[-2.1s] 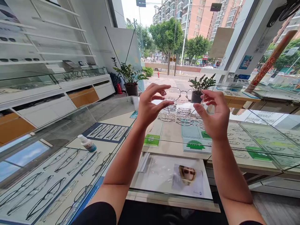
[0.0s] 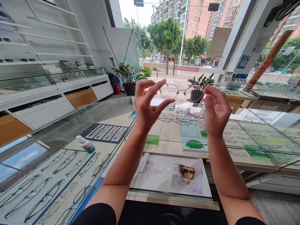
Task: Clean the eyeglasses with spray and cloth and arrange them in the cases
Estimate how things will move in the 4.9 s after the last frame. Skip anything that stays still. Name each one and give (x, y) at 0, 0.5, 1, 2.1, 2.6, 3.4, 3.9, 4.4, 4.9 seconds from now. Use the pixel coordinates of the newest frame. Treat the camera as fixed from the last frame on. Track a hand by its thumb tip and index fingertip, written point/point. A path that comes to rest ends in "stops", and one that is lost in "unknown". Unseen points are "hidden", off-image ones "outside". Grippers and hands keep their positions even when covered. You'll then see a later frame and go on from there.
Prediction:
thin metal-rimmed eyeglasses: (181, 92) (185, 92) (180, 102) (178, 118) (178, 119) (180, 125) (178, 121) (178, 120) (171, 106)
left hand: (174, 102)/(165, 81) (177, 103)/(170, 81) (174, 110)/(166, 94) (175, 123)/(169, 113) (176, 124)/(170, 112) (178, 127)/(176, 114) (178, 122)/(176, 125) (183, 122)/(179, 125) (168, 107)/(168, 107)
right hand: (205, 99)/(205, 86) (208, 95)/(202, 92) (199, 100)/(196, 99) (191, 117)/(191, 114) (181, 117)/(181, 120) (181, 124)/(181, 126) (182, 120)/(180, 122) (180, 123)/(177, 122) (178, 130)/(184, 134)

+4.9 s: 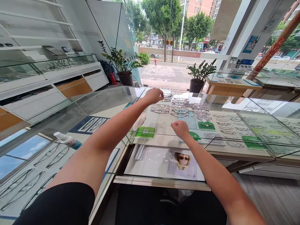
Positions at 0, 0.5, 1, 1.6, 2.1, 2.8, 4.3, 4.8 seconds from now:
black round-framed eyeglasses: hidden hidden hidden hidden (166, 97) (173, 102) (172, 119) (173, 120)
left hand: (162, 99)/(162, 98) (160, 100)/(161, 100) (162, 103)/(162, 102) (162, 101)/(162, 99) (163, 101)/(163, 98) (175, 101)/(170, 102) (174, 120)/(169, 122) (174, 121)/(170, 122)
right hand: (173, 123)/(179, 127) (170, 126)/(175, 131) (170, 127)/(174, 132) (169, 127)/(174, 132) (169, 127)/(174, 132) (171, 122)/(178, 128) (173, 123)/(180, 121) (173, 124)/(180, 122)

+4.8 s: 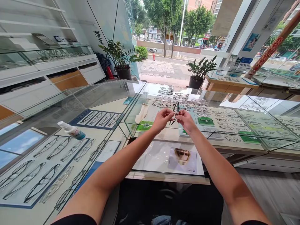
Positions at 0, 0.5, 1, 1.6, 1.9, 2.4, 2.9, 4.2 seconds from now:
black round-framed eyeglasses: (175, 113) (173, 110) (173, 110) (173, 111) (174, 114) (174, 114) (176, 114) (174, 107)
right hand: (175, 117)/(182, 115) (186, 109)/(190, 109) (189, 108)/(191, 108) (180, 112)/(184, 101) (179, 114)/(178, 103) (175, 114)/(181, 110) (178, 115)/(178, 105) (170, 118)/(169, 113)

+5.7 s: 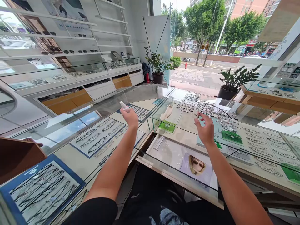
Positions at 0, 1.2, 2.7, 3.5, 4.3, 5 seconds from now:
black round-framed eyeglasses: (204, 111) (196, 116) (201, 115) stops
small spray bottle: hidden (184, 113) hidden (145, 101) stops
right hand: (196, 118)/(197, 114) (195, 116)/(191, 120) (200, 114)/(197, 117) (198, 116)/(195, 118) stops

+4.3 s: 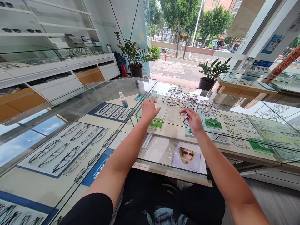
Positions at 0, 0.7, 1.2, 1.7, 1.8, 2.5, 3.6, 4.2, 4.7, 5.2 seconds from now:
beige cleaning cloth: (156, 108) (153, 105) (171, 108) (174, 112) (174, 112) (177, 111) (177, 109) (173, 115) (175, 113) (180, 113)
left hand: (159, 107)/(156, 103) (149, 96)/(152, 99) (168, 100)/(171, 101) unknown
right hand: (185, 109)/(183, 112) (185, 110)/(182, 113) (185, 109)/(182, 113) (186, 108)/(182, 113) (186, 108)/(182, 113) (193, 105)/(189, 107) (190, 106)/(187, 108) (189, 108)/(185, 111) (191, 107)/(188, 110) (191, 106)/(187, 109)

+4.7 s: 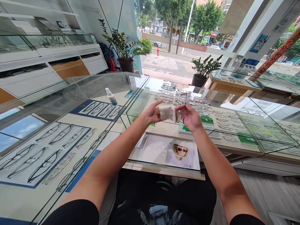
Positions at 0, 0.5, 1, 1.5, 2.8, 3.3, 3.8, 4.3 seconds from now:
beige cleaning cloth: (168, 113) (172, 113) (172, 112) (172, 112) (175, 114) stops
left hand: (166, 101)/(168, 107) (173, 108)/(167, 97) (172, 109)/(171, 102) (169, 107)/(167, 106) (179, 108)/(171, 111) (180, 111)/(174, 108) (181, 112)/(179, 115) (180, 109)/(180, 113)

